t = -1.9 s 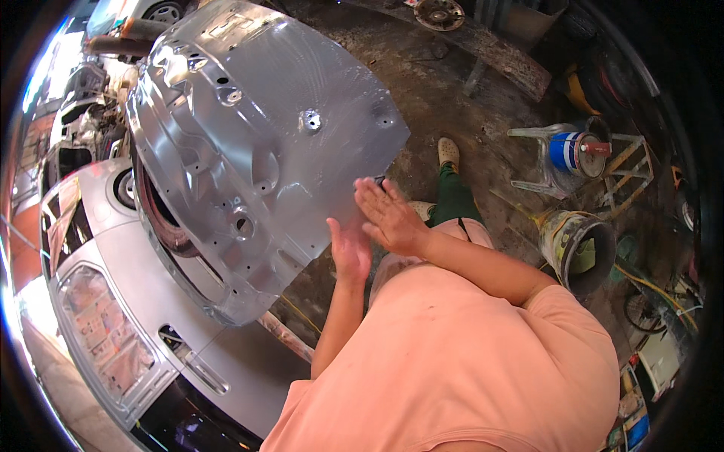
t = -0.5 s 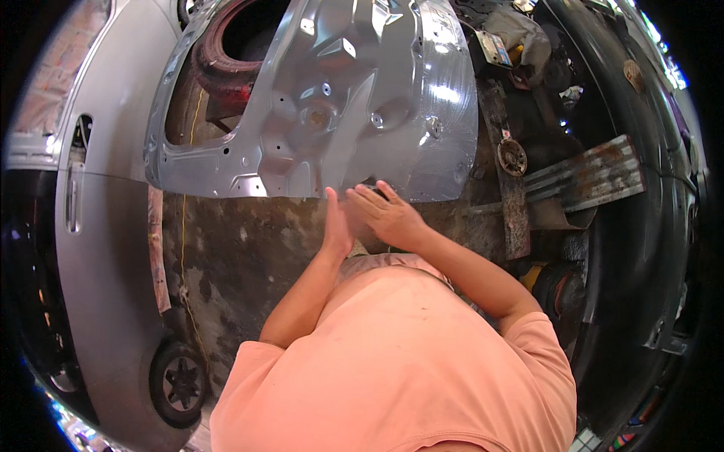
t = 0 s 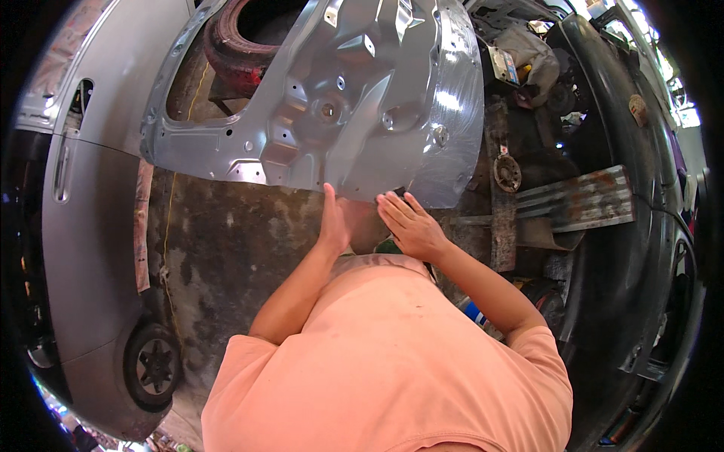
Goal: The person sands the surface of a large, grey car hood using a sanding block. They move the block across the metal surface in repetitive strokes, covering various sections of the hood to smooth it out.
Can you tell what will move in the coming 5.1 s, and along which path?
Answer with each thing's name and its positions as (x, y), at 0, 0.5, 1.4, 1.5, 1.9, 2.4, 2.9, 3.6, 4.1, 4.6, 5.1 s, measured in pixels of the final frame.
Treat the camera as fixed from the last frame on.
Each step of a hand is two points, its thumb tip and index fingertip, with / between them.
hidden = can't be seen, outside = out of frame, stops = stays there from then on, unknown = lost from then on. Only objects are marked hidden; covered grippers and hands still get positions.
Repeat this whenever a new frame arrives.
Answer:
black sandpaper sanding block: (399, 194) (404, 145) (382, 152) (386, 149) (391, 149) (442, 163) (408, 181) (449, 208) (432, 209) (456, 187) (454, 178)
left hand: (322, 183)/(367, 188) (334, 183)/(361, 185) (344, 184)/(364, 185) (345, 184)/(363, 186) (344, 185)/(363, 188) (344, 184)/(365, 187) (344, 185)/(362, 192) (381, 188)/(387, 190) stops
right hand: (394, 230)/(382, 208) (392, 166)/(393, 139) (379, 182)/(375, 159) (386, 176)/(383, 153) (393, 168)/(392, 149) (414, 175)/(430, 154) (390, 203)/(406, 180) (424, 207)/(440, 198) (414, 210)/(430, 197) (441, 189)/(453, 183) (442, 185)/(449, 175)

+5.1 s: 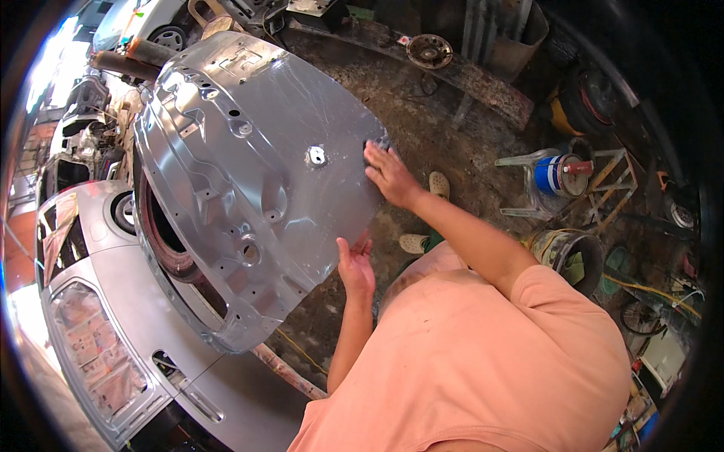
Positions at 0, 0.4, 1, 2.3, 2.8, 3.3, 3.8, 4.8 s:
black sandpaper sanding block: (372, 151) (381, 171) (388, 215) (390, 136) (387, 134) (388, 144) (376, 132) (323, 166)
left hand: (336, 239)/(346, 227) (337, 241)/(347, 228) (375, 231)/(381, 228) (348, 233)/(361, 231) (346, 237)/(361, 233) (350, 238)/(359, 233) (355, 239)/(363, 234) (357, 232)/(365, 228)
right hand: (371, 172)/(369, 152) (379, 191)/(375, 168) (398, 209)/(388, 207) (380, 141)/(387, 142) (377, 141)/(383, 138) (380, 153)/(389, 130) (378, 141)/(363, 124) (338, 161)/(316, 159)

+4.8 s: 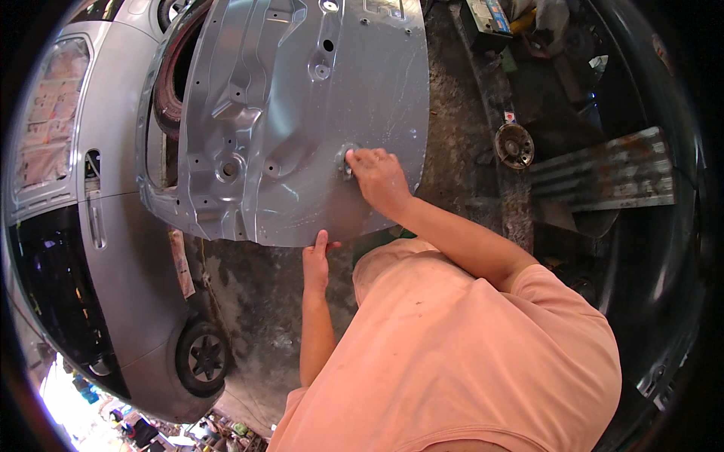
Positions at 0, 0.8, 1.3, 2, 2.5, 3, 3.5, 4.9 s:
black sandpaper sanding block: (350, 165) (363, 164) (362, 161) (329, 124) (353, 121) (382, 81) (443, 54) (418, 145)
left hand: (323, 231)/(332, 230) (323, 230)/(334, 230) (323, 230)/(334, 232) (328, 230)/(337, 233) (333, 233)/(343, 237) (321, 240)/(334, 250) (345, 235)/(350, 241) (367, 228)/(372, 234)
right hand: (364, 173)/(351, 154) (376, 171)/(363, 152) (375, 169)/(360, 153) (341, 134)/(328, 113) (367, 138)/(355, 116) (395, 95)/(382, 81) (439, 52)/(435, 48) (415, 135)/(421, 136)

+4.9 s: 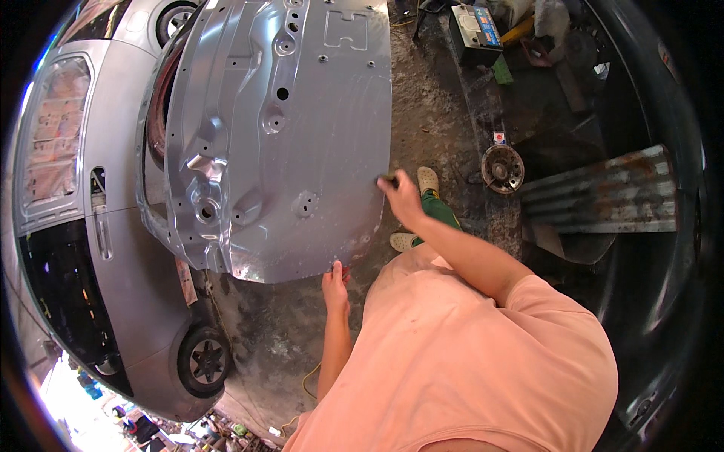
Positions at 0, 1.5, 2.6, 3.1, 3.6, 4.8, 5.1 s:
black sandpaper sanding block: (387, 181) (397, 85) (397, 91) (399, 54) (400, 83) (391, 66) (389, 66)
left hand: (336, 260)/(343, 264) (232, 69)/(205, 69) unknown
right hand: (383, 172)/(391, 171) (390, 79)/(397, 82) (389, 83)/(394, 84) (390, 45)/(393, 51) (391, 71)/(396, 76) (382, 70)/(399, 74) (380, 66)/(399, 70)

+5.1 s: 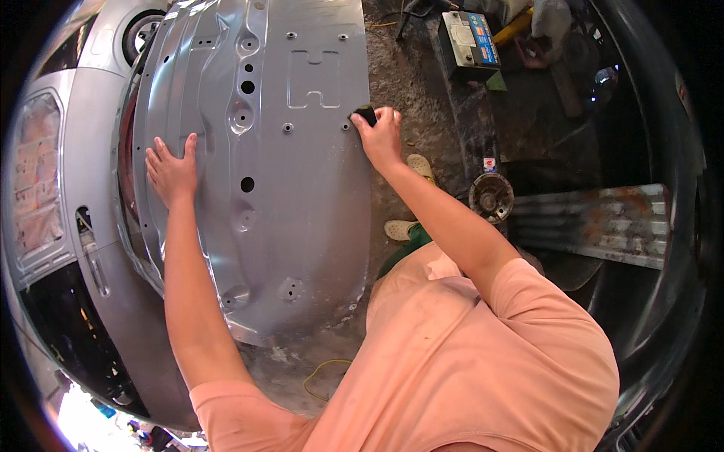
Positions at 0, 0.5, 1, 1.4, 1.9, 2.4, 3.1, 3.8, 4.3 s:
black sandpaper sanding block: (363, 116) (334, 107) (330, 101) (356, 101) (384, 127) (371, 119) (362, 151) (349, 153) (316, 128)
right hand: (353, 120)/(375, 118) (330, 117)/(344, 99) (327, 111)/(334, 92) (349, 112)/(359, 94) (366, 129)/(387, 113) (380, 124)/(366, 107) (378, 147)/(357, 128) (348, 160)/(347, 136) (332, 137)/(309, 116)

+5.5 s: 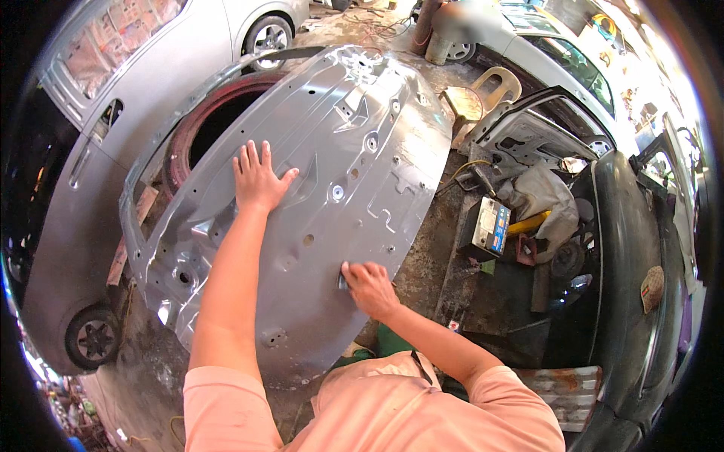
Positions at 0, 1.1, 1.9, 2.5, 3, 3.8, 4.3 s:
black sandpaper sanding block: (344, 279) (378, 247) (471, 209) (411, 226) (397, 234) (393, 231) (393, 228)
right hand: (360, 277)/(351, 256) (393, 248)/(372, 240) (470, 208)/(467, 201) (410, 230)/(412, 225) (393, 243)/(394, 230) (392, 239)/(393, 226) (392, 235)/(396, 222)

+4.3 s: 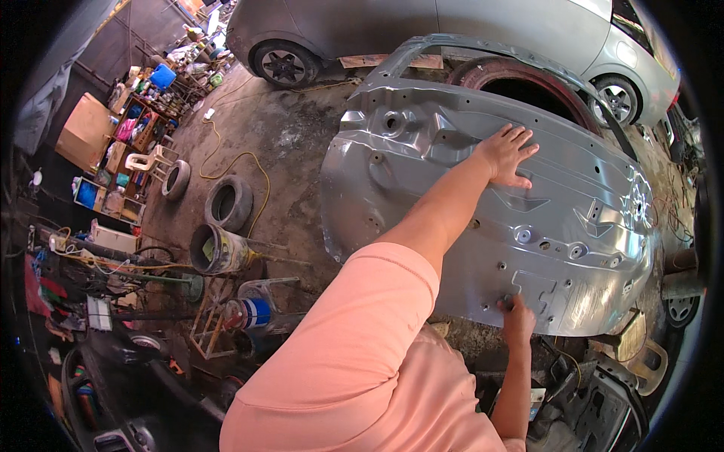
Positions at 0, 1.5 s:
black sandpaper sanding block: (507, 304) (526, 268)
right hand: (500, 305)/(513, 305) (509, 269)/(518, 273)

